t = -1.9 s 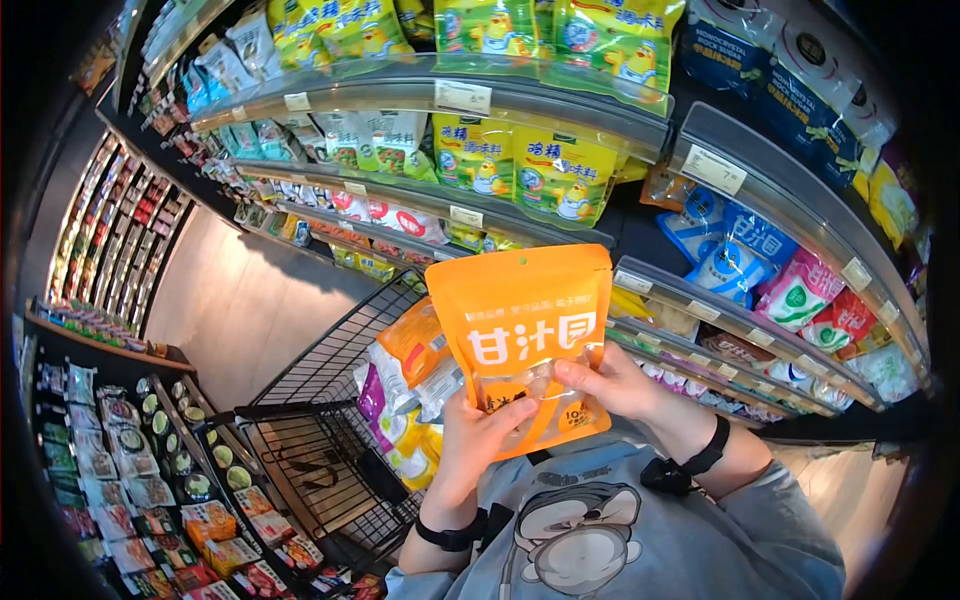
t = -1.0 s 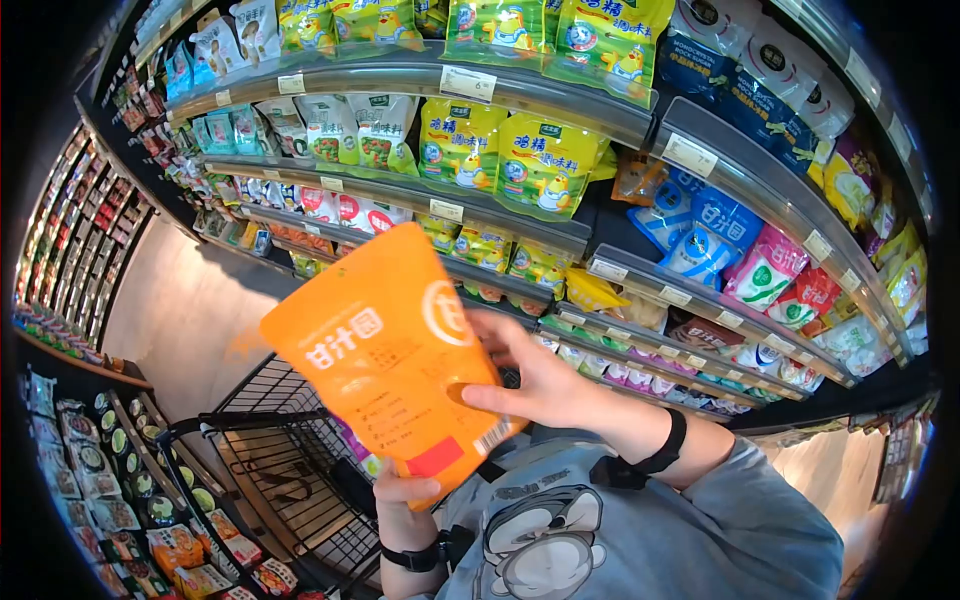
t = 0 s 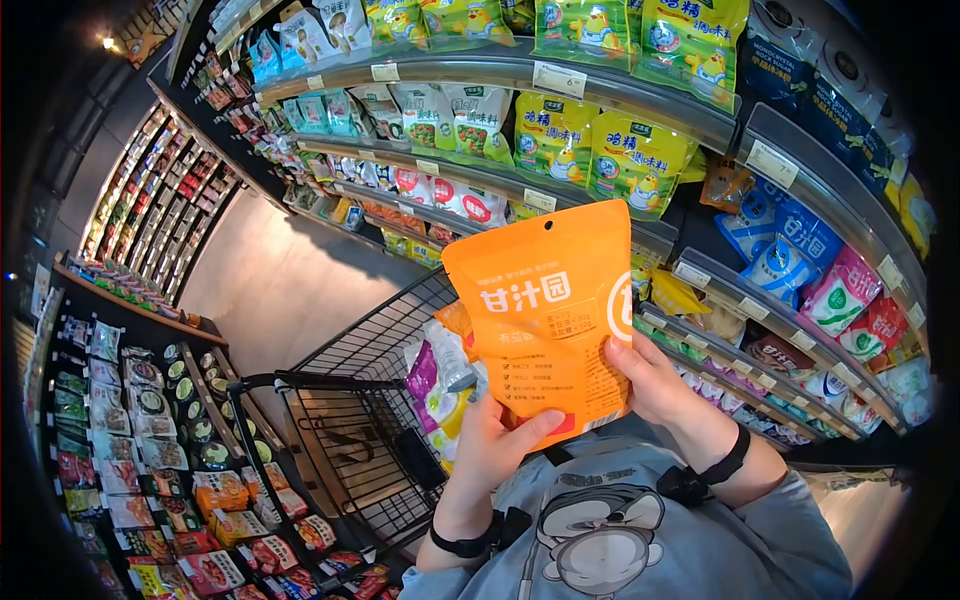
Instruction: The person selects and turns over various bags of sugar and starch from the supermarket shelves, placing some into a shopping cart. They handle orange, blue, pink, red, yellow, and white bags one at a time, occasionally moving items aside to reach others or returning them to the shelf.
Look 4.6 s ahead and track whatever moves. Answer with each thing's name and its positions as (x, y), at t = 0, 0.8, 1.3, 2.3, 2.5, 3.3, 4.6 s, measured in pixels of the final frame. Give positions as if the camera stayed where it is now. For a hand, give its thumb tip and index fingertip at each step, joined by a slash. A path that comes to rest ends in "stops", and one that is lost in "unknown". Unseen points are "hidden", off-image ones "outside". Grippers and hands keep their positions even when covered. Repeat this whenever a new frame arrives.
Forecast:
orange sugar bag: (547, 322) (534, 341) (507, 352) (520, 359) stops
blue spouted sugar pouch: (777, 271) (777, 271) (777, 271) (765, 246) (743, 285) (702, 298) (649, 327)
left hand: (556, 413)/(548, 380) (521, 399)/(531, 385) (511, 396)/(509, 387) (680, 346)/(677, 330) (690, 349)/(684, 323) (710, 344)/(702, 346) (682, 373)/(660, 357)
right hand: (609, 343)/(580, 322) (598, 324)/(562, 330) (647, 330)/(640, 325) (786, 274)/(806, 266) (779, 297)/(788, 281) (750, 302)/(733, 299) (708, 342)/(665, 337)

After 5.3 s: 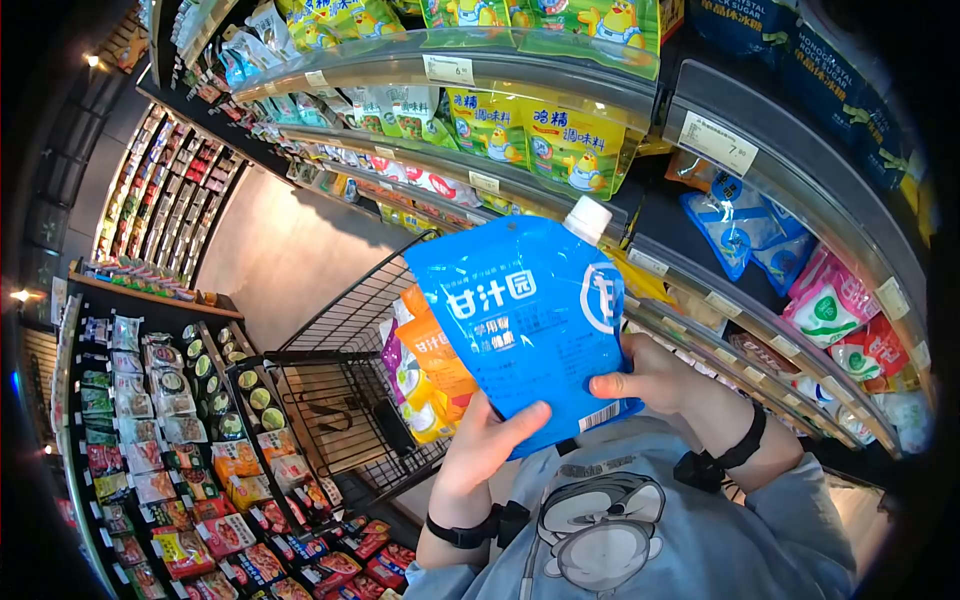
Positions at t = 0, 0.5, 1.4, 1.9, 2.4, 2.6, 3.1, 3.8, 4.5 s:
blue spouted sugar pouch: (528, 330) (552, 312) (497, 366) (418, 320) (408, 306) stops
blue spouted sugar pouch: (725, 225) (725, 225) (725, 225) (725, 225) (725, 225) (729, 233) (626, 273) (648, 348) (683, 351)
left hand: (549, 414)/(542, 369) (549, 427)/(531, 362) (464, 398)/(483, 395) (410, 342)/(420, 341) (484, 340)/(484, 340) (539, 346)/(543, 338) (632, 394)/(618, 331) (664, 408)/(654, 356) (715, 429)/(696, 380)

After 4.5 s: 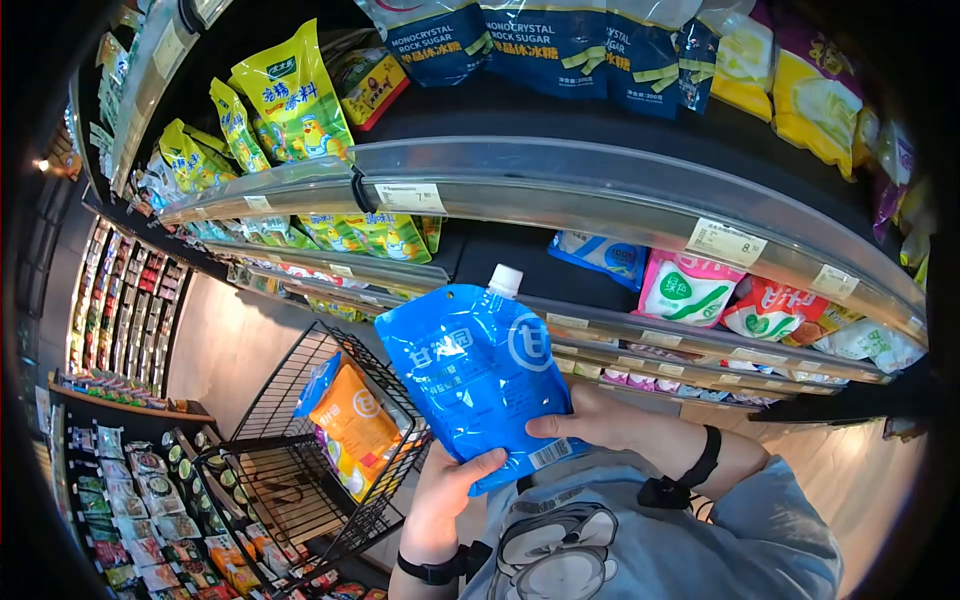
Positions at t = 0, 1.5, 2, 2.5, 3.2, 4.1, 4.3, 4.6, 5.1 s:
blue spouted sugar pouch: (480, 384) (429, 395) (348, 403) (303, 415) (307, 466) (322, 458) stops
orange sugar bag: (499, 204) (499, 204) (499, 204) (499, 204) (499, 204) (499, 204) (499, 204) (508, 180) (521, 175)
left hand: (505, 453)/(492, 409) (360, 436)/(406, 425) (282, 437)/(325, 430) (246, 447)/(281, 439) (283, 470)/(296, 465) (312, 415)/(308, 399) (365, 413)/(360, 396) (403, 424)/(404, 415) (393, 448)/(393, 439)
right hand: (531, 435)/(515, 393) (454, 423)/(450, 396) (341, 428)/(360, 410) (285, 433)/(306, 428) (299, 443)/(310, 444) (565, 261)/(591, 231) (528, 243)/(547, 208) (522, 197)/(551, 173) (508, 174)/(571, 155)

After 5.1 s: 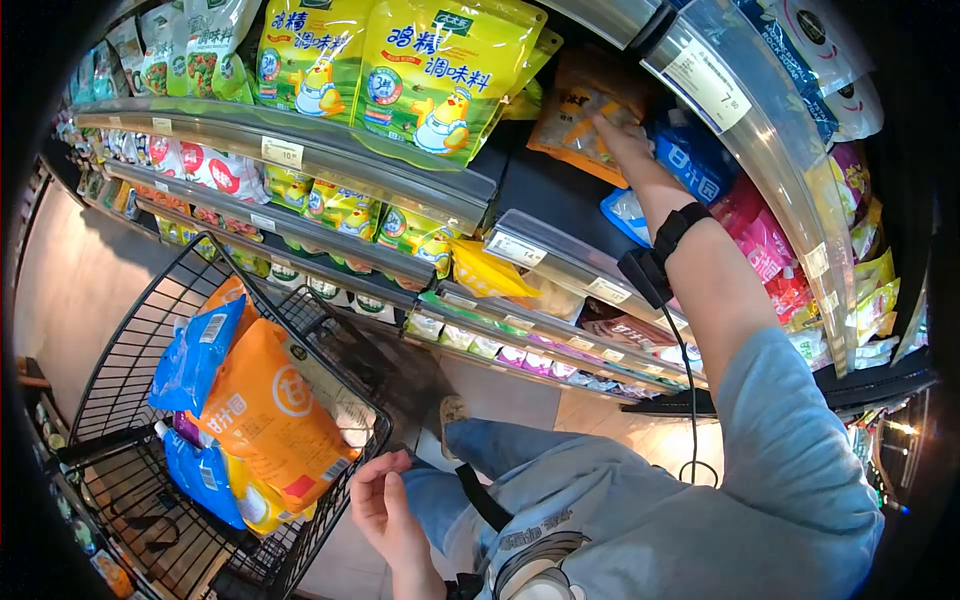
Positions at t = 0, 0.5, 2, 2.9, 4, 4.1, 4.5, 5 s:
orange sugar bag: (586, 120) (586, 122) (584, 136) (569, 137) (585, 237) (558, 247) (531, 281) (527, 297)
left hand: (393, 475)/(387, 460) (368, 474)/(366, 463) (588, 189)/(553, 141) (576, 180)/(560, 146) (608, 350)/(581, 287) (578, 366)/(565, 308) (528, 418)/(533, 339) (533, 432)/(537, 347)
right hand: (581, 112)/(631, 126) (601, 95)/(634, 96) (620, 94)/(611, 100) (604, 116)/(602, 115) (661, 260)/(667, 230) (649, 271)/(668, 222) (616, 321)/(597, 278) (610, 332)/(592, 292)

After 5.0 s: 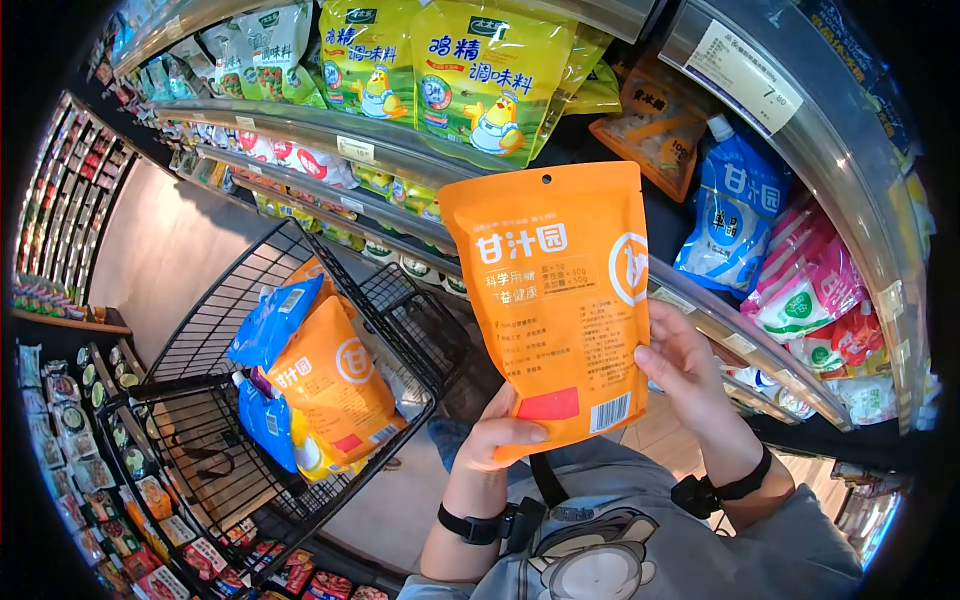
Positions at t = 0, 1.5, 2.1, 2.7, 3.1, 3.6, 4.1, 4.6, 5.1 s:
blue spouted sugar pouch: (730, 213) (730, 213) (730, 213) (706, 247) (677, 315) (623, 414) (638, 298) (638, 318) (519, 329)
orange sugar bag: (552, 306) (641, 176) (636, 191) (623, 182) (641, 175) stops
left hand: (538, 437)/(570, 354) (682, 332)/(690, 254) (689, 255)/(668, 190) (685, 261)/(673, 195) (688, 267)/(693, 228) (660, 366)/(653, 309) (676, 363)/(662, 318) (633, 346)/(616, 329) (620, 450)/(584, 368)
right hand: (639, 352)/(630, 307) (698, 164)/(670, 153) (735, 224)/(732, 201) (750, 233)/(764, 213) (777, 300)/(786, 265) (719, 203)/(753, 203) (725, 209)/(758, 195) (693, 367)/(663, 342) (690, 483)/(674, 396)

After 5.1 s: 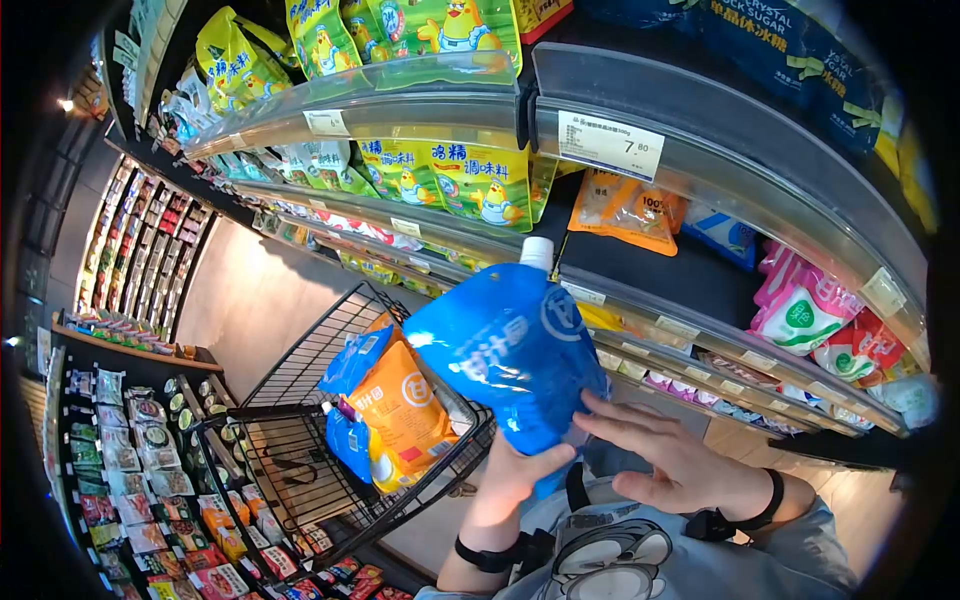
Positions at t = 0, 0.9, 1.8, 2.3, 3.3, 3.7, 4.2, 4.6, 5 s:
blue spouted sugar pouch: (510, 360) (601, 410) (583, 412) (330, 439) hidden hidden (404, 479) stops
pink and white sugar bag: (804, 307) (804, 307) (804, 307) (804, 307) (800, 317) (760, 382) (710, 381) (663, 400) (664, 390)
left hand: (573, 450)/(556, 388) (575, 498)/(602, 427) (563, 516)/(588, 436) (358, 474)/(336, 454) (788, 366)/(789, 291) (762, 351)/(750, 343) (685, 426)/(679, 402) (639, 439)/(635, 418) (705, 499)/(660, 404)
right hand: (609, 479)/(595, 407) (668, 328)/(638, 319) (647, 330)/(624, 332) (556, 353)/(545, 354) (818, 344)/(857, 330) (807, 389)/(833, 371) (755, 430)/(726, 393) (713, 407)/(683, 398) (725, 473)/(700, 403)

